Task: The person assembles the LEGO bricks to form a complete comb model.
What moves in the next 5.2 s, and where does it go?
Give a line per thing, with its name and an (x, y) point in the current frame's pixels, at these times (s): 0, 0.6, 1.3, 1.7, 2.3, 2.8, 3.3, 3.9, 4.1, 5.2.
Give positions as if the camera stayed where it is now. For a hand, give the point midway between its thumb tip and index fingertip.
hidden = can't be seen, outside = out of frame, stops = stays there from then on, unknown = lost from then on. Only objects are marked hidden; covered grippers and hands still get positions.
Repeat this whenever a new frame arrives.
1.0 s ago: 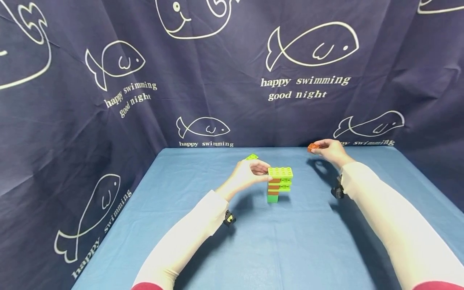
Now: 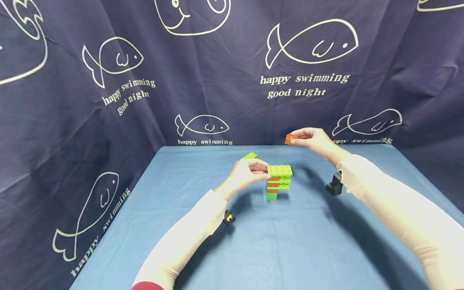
small orange LEGO brick: (290, 139) (276, 149) (274, 163) stops
left hand: (275, 172) (275, 171) (275, 172) (274, 172) (276, 165) (276, 167) (275, 167) (276, 167) (276, 168) (257, 158)
right hand: (296, 138) (281, 148) (279, 162) (278, 165) stops

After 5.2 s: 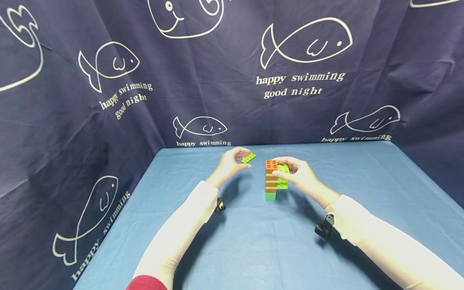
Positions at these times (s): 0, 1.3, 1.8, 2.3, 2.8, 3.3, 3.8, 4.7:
flat lime green LEGO plate: (249, 158) (249, 158) (250, 157) (250, 156) (249, 154) (251, 146) (259, 142) (275, 148)
left hand: (255, 159) (251, 158) (251, 160) (250, 160) (248, 157) (250, 148) (258, 142) (272, 148)

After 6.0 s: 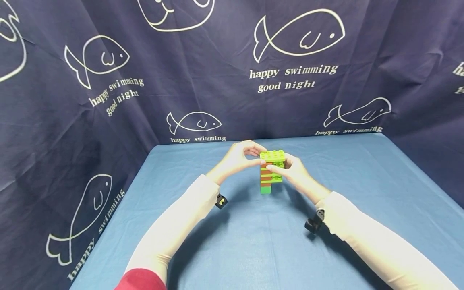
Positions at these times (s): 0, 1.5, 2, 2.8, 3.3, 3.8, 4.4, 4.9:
left hand: (270, 158) (269, 157) (269, 157) (266, 164) (261, 170) (263, 176) stops
right hand: (273, 162) (275, 156) (276, 156) (281, 151) (291, 161) (288, 172) stops

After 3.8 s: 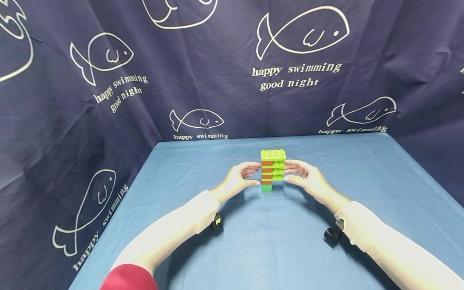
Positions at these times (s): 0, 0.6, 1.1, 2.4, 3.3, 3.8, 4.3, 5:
small orange LEGO brick: (268, 163) (267, 162) (268, 163) (264, 141) (261, 144) (260, 148) stops
flat lime green LEGO plate: (273, 155) (273, 154) (273, 155) (269, 136) (266, 141) (265, 145) (263, 147) (263, 149)
green and orange LEGO comb assembly: (270, 175) (271, 174) (271, 174) (266, 163) (265, 163) (264, 166) stops
left hand: (265, 174) (268, 173) (267, 172) (263, 161) (263, 160) (262, 163) stops
right hand: (290, 170) (286, 170) (286, 169) (283, 161) (281, 159) (279, 162) stops

